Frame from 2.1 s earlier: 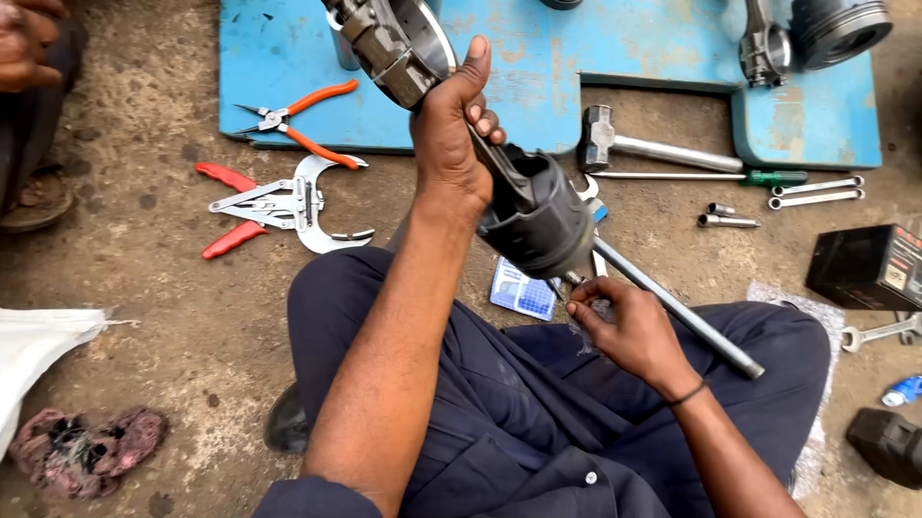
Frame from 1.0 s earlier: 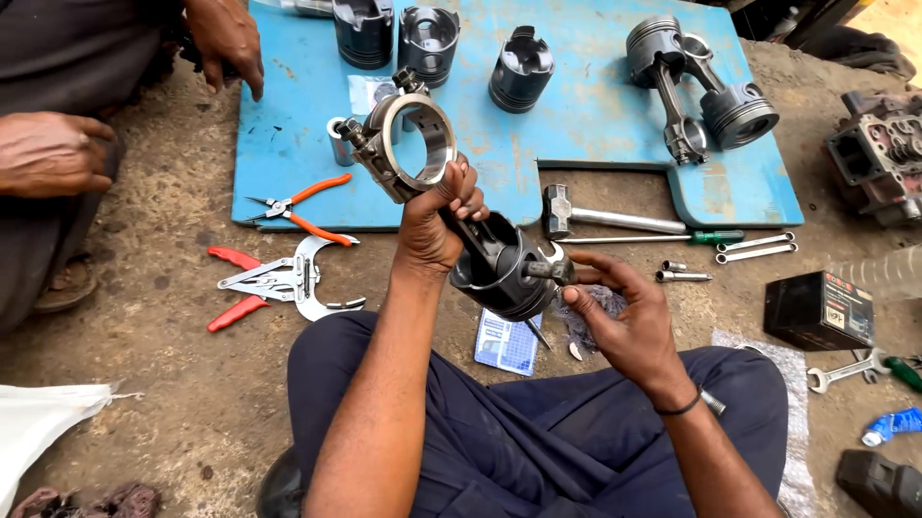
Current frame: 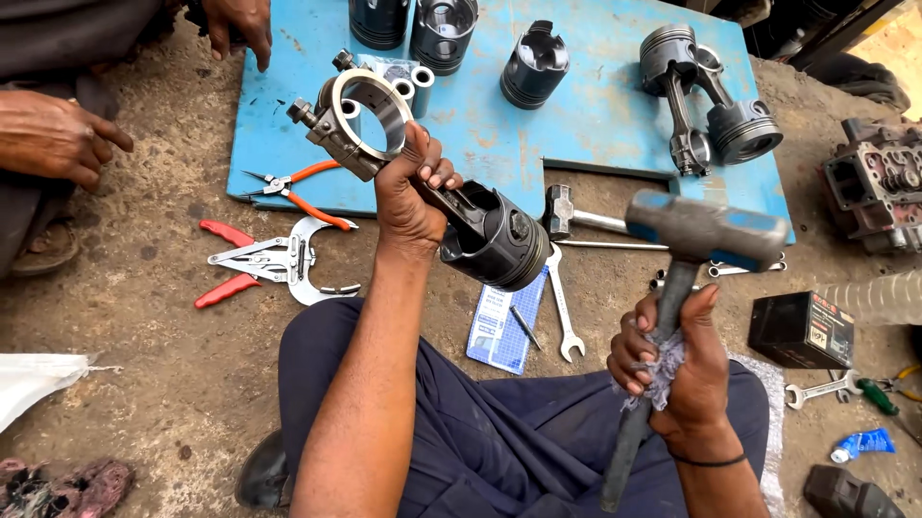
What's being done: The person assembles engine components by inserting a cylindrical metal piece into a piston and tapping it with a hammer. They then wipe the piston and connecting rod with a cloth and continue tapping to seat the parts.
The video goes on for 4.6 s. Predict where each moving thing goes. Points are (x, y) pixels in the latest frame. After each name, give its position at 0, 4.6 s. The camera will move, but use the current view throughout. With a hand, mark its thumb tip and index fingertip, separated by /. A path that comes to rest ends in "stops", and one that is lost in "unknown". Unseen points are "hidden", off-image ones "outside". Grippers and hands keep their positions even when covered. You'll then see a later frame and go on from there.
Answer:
piston with connecting rod: (439, 194) (624, 99)
left hand: (409, 123)/(420, 145) (581, 126)/(584, 128)
right hand: (711, 289)/(644, 329) (434, 298)/(446, 286)

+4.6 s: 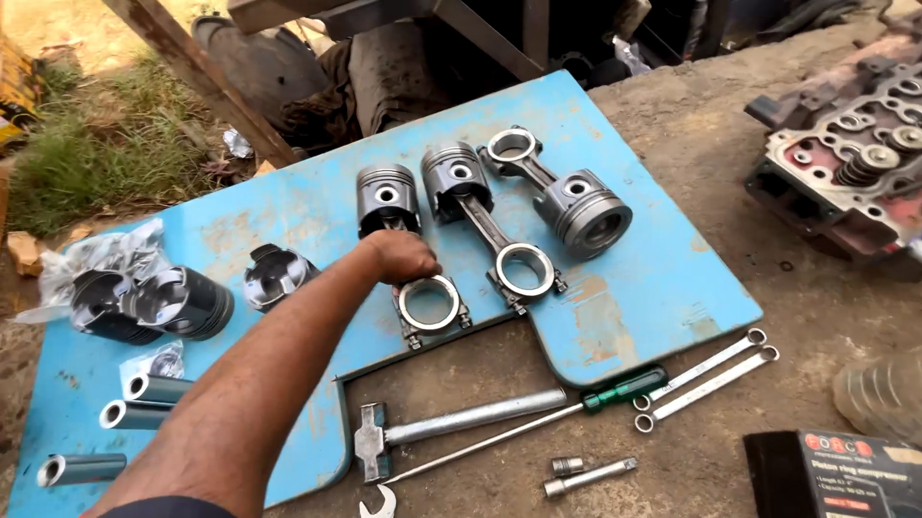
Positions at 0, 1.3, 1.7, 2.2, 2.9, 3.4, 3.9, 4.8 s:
purple-grey rag: hidden outside outside outside outside hidden hidden (266, 337)
dark metal piston: (279, 279) (279, 279) (279, 279) (279, 279) (279, 279) (279, 279) (279, 279) (258, 345)
left hand: (412, 278)/(420, 275) outside outside outside outside outside outside (229, 377)/(216, 376)
right hand: outside/(410, 491) outside outside outside outside outside outside outside

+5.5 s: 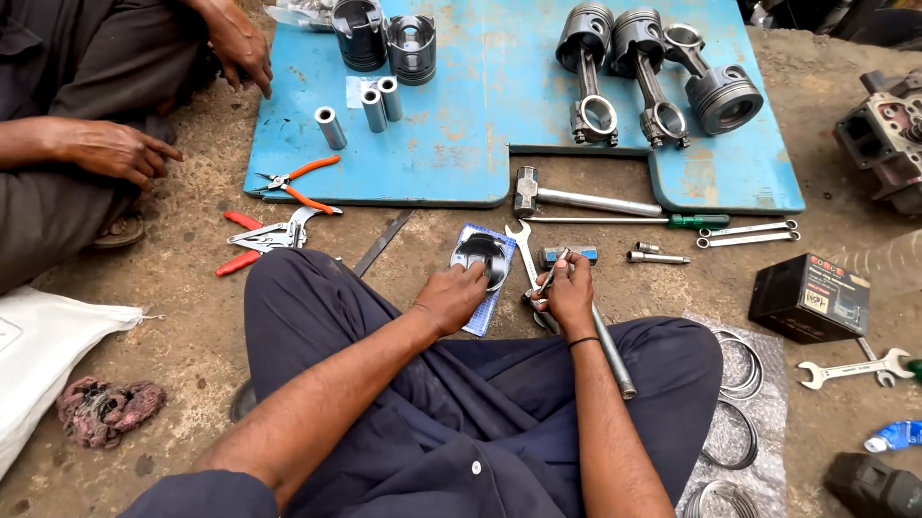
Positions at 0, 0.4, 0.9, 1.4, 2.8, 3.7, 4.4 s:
blue-headed hammer: (599, 324) (599, 324) (599, 324) (599, 324) (540, 274) (548, 270) (554, 311)
purple-grey rag: (473, 213) (460, 290) (510, 279) (490, 163) (470, 150) stops
dark metal piston: (480, 259) (484, 264) (491, 256) (496, 268) stops
thin metal punch: (555, 272) (532, 256) (500, 244) (471, 225) hidden (492, 248) hidden
left hand: (471, 292)/(474, 285) (488, 250)/(474, 261) (500, 236)/(514, 247) (489, 240)/(492, 235) (506, 253)/(500, 251) (511, 267)/(512, 257) (510, 269)/(511, 263)
right hand: (561, 260)/(560, 260) (536, 275)/(529, 264) (498, 275)/(502, 264) (526, 190)/(554, 157) (509, 235)/(514, 264) (523, 231)/(523, 257) (527, 272)/(533, 304)

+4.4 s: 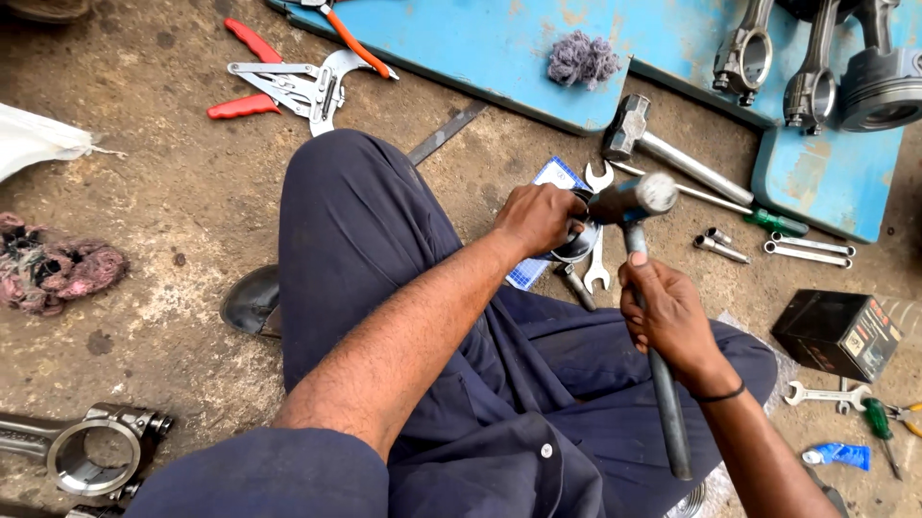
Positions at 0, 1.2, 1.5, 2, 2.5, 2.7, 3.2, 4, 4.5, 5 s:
blue-headed hammer: (648, 309) (637, 344) (660, 386) (661, 386) (672, 378) (666, 374) (657, 379) (663, 375) (664, 377) (703, 290)
thin metal punch: hidden (578, 210) (571, 182) (570, 193) (574, 187) (572, 187) (570, 198) (568, 187) stops
left hand: (575, 226)/(577, 218) (569, 218)/(578, 209) (571, 205)/(572, 196) (566, 210)/(566, 203) (566, 204)/(574, 188) (567, 204)/(567, 190) (572, 210)/(563, 198) (572, 201)/(560, 190) stops
right hand: (636, 258)/(622, 292) (615, 307)/(613, 338) (669, 351)/(639, 371) (677, 334)/(645, 354) (679, 329)/(646, 354) (673, 329)/(641, 353) (665, 326)/(634, 352) (666, 324)/(634, 352) (667, 321)/(637, 351) (691, 205)/(666, 242)

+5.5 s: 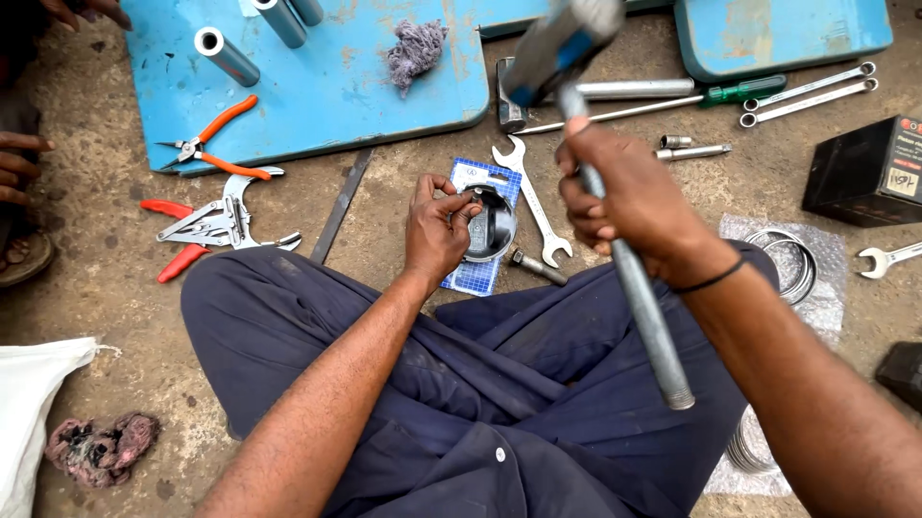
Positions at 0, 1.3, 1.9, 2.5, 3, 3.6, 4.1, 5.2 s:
blue-headed hammer: (605, 209) (545, 200) (576, 213) (550, 218) (580, 186) (558, 226) (568, 240) (632, 183)
thin metal punch: (474, 199) hidden hidden hidden (467, 216) hidden hidden (437, 187)
left hand: (476, 207)/(476, 202) (466, 226)/(475, 218) (458, 230)/(477, 223) (457, 223)/(477, 216) (459, 217)/(474, 212) (453, 223)/(473, 218) (454, 233)/(470, 227) (438, 195)/(440, 185)
right hand: (565, 139)/(560, 186) (535, 230)/(539, 215) (556, 243)/(545, 228) (528, 237)/(536, 220) (565, 195)/(582, 188) (535, 251)/(551, 233) (542, 262)/(556, 247) (572, 203)/(600, 191)

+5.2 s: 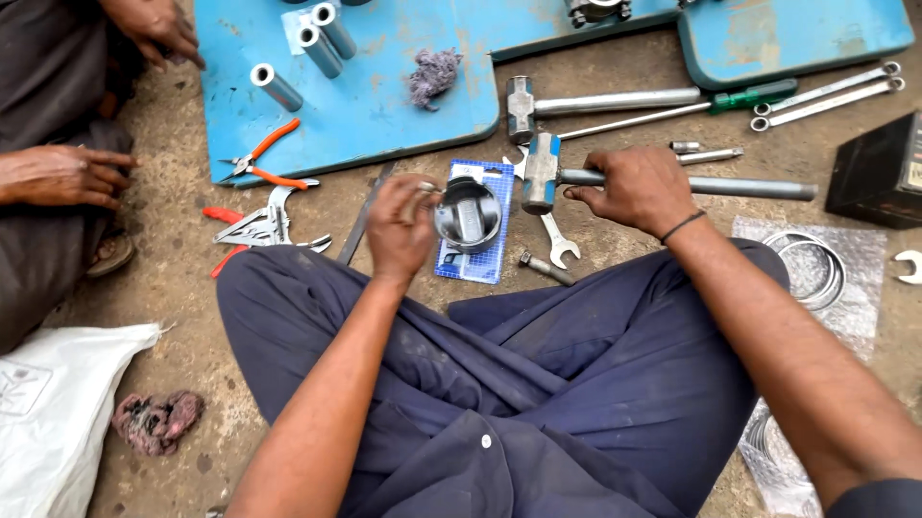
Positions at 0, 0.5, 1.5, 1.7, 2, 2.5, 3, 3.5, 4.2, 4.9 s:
blue-headed hammer: (641, 181) (609, 194) stops
purple-grey rag: (432, 76) (432, 76) (432, 76) (432, 76) (432, 76) (432, 76) (422, 83) (344, 108) (460, 72) (408, 103)
thin metal punch: (431, 190) (406, 161) (489, 168) (499, 180) (495, 174) hidden hidden hidden hidden hidden
shiny steel piston pin: (277, 88) (277, 88) (277, 88) (277, 88) (277, 88) (276, 91) (297, 112) (320, 113) (371, 107) (546, 181)
left hand: (432, 197)/(433, 187) (403, 150)/(403, 148) (472, 173)/(468, 170) (492, 178)/(490, 173) (485, 172)/(478, 158) (318, 111)/(292, 88) (288, 89)/(301, 118) (304, 94)/(389, 107) (305, 97)/(376, 112) (464, 136)/(482, 150)
right hand: (567, 201)/(597, 188) (568, 194)/(576, 180) (660, 125)/(668, 123) (652, 130)/(661, 128) (658, 136)/(668, 133) (720, 173)/(734, 167) (429, 77)/(435, 60) (369, 112)/(343, 78) (460, 95)/(467, 60) (539, 196)/(562, 180)

